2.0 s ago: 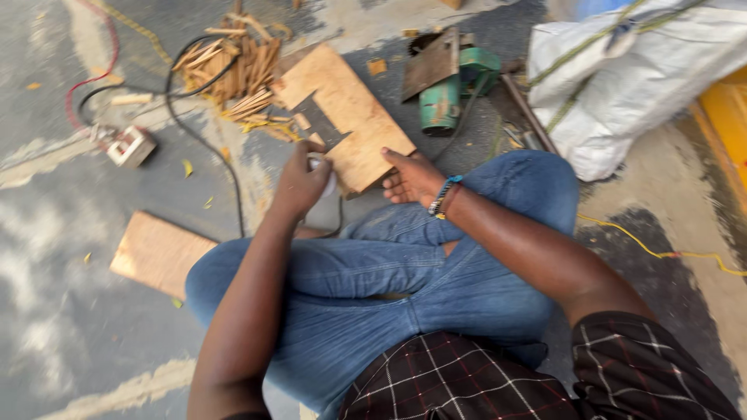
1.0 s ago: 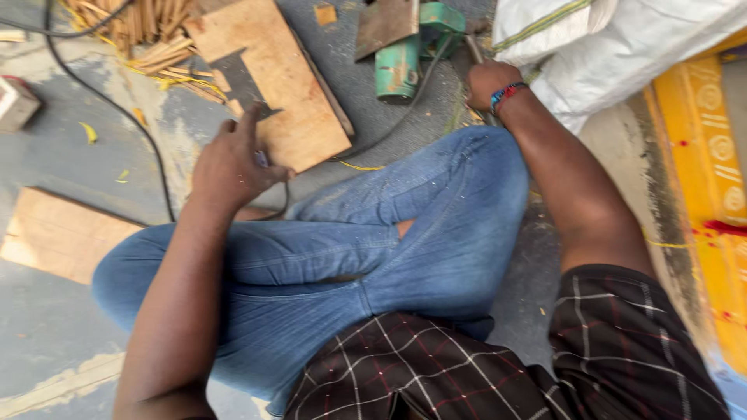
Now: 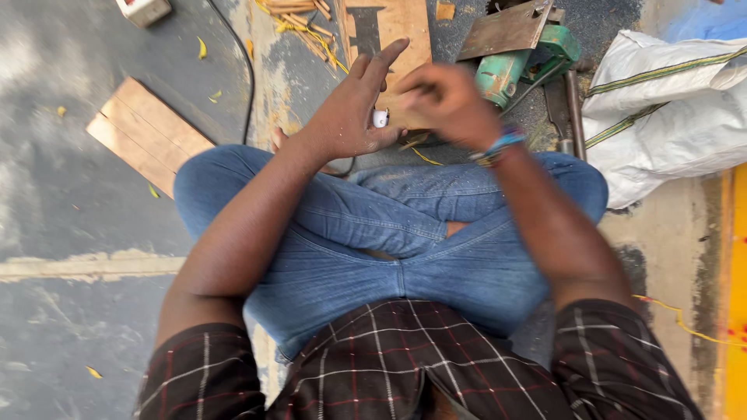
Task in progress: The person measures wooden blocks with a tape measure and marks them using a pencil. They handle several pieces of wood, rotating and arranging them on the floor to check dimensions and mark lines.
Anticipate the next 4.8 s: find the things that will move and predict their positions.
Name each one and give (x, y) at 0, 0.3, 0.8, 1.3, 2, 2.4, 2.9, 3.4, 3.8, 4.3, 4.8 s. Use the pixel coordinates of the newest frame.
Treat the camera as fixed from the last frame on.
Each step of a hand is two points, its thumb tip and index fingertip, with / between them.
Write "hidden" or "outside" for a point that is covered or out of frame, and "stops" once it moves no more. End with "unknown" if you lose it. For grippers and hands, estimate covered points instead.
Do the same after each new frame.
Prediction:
tape measure: (381, 118) (383, 122) (398, 117) (393, 117) (391, 108) (387, 108) (388, 104) (393, 88) (389, 81) stops
pencil: (531, 115) (509, 109) (468, 98) (455, 94) (456, 86) (445, 83) (468, 68) (447, 83) (455, 68) (455, 63) (455, 54)
left hand: (398, 134)/(398, 41) (409, 152)/(407, 57) (362, 123)/(353, 124) (355, 123)/(357, 116) (352, 117)/(354, 116) (353, 119)/(349, 117) (341, 115)/(346, 114) (354, 97)/(355, 96) (352, 87)/(353, 92) (348, 87)/(351, 87) (346, 85)/(348, 86)
right hand: (406, 95)/(402, 89) (391, 126)/(397, 120) (452, 108)/(456, 114) (435, 111)/(453, 106) (436, 100)/(449, 92) (430, 96)/(438, 74) (449, 65)/(455, 65) (441, 58)/(443, 62) (431, 67)/(428, 64) (426, 63)/(434, 63) (433, 50)/(435, 48)

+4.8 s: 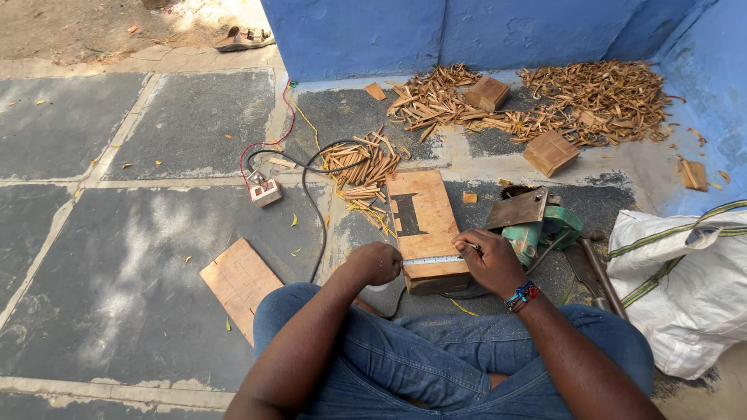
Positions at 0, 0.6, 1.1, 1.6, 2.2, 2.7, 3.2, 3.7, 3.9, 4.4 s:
pencil: (473, 246) (475, 243) (481, 244) (476, 252) (475, 252) (476, 245) (480, 255) (480, 257) stops
right hand: (456, 243)/(459, 242) (455, 239)/(459, 239) (463, 236)/(462, 233) (462, 249)/(462, 246) (462, 253)/(465, 246) (466, 264)/(472, 252) (469, 263)/(474, 249) (467, 263)/(473, 252) stops

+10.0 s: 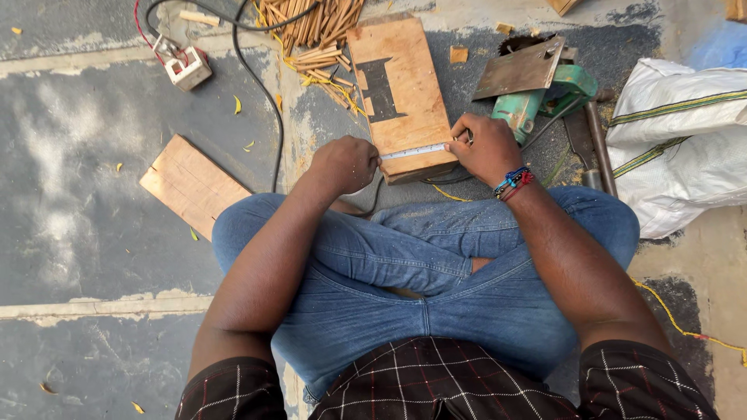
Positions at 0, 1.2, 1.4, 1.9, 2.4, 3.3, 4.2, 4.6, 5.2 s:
pencil: (466, 138) (482, 155) (477, 157) (466, 156) stops
right hand: (447, 146)/(457, 137) (454, 142)/(454, 146) (456, 148)/(455, 141) (452, 154)/(451, 145) (444, 158)/(444, 153) stops

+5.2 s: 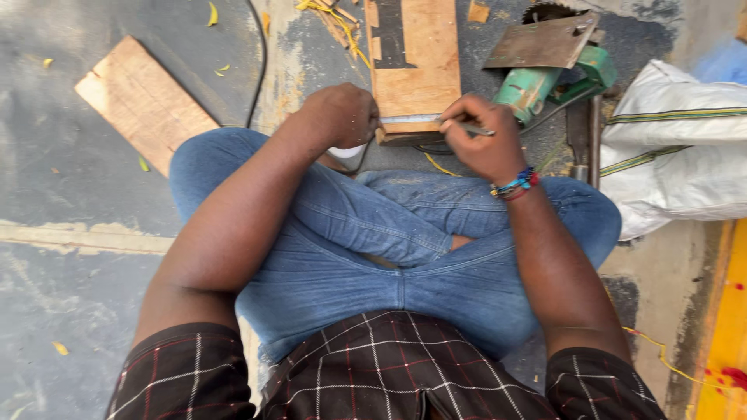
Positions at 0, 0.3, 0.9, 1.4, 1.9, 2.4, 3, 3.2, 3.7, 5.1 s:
plywood board with black marking: (416, 47) (416, 47) (416, 47) (412, 111) (416, 105) (410, 124) (403, 120) stops
tape measure: (406, 119) (419, 94) (414, 29) (396, 10) (395, 24) (398, 34) (390, 38) (390, 44) (387, 48) (383, 45)
pencil: (469, 127) (484, 117) (415, 146) (428, 185) (464, 138) (462, 131) (448, 44) (452, 55) (452, 56) (441, 52)
left hand: (375, 121)/(370, 119) (372, 98)/(368, 96) (368, 42)/(363, 46) (353, 8)/(344, 11) (360, 28)/(347, 35) (361, 34)/(349, 37) (354, 35)/(348, 38) (356, 43)/(340, 42) (356, 49)/(344, 53) (353, 45)/(343, 50)
right hand: (446, 120)/(447, 117) (462, 108)/(458, 105) (402, 156)/(408, 143) (404, 189)/(412, 172) (426, 152)/(452, 132) (437, 135)/(452, 107) (455, 36)/(444, 15) (452, 35)/(438, 22) (433, 42)/(429, 37) (421, 45)/(424, 48)

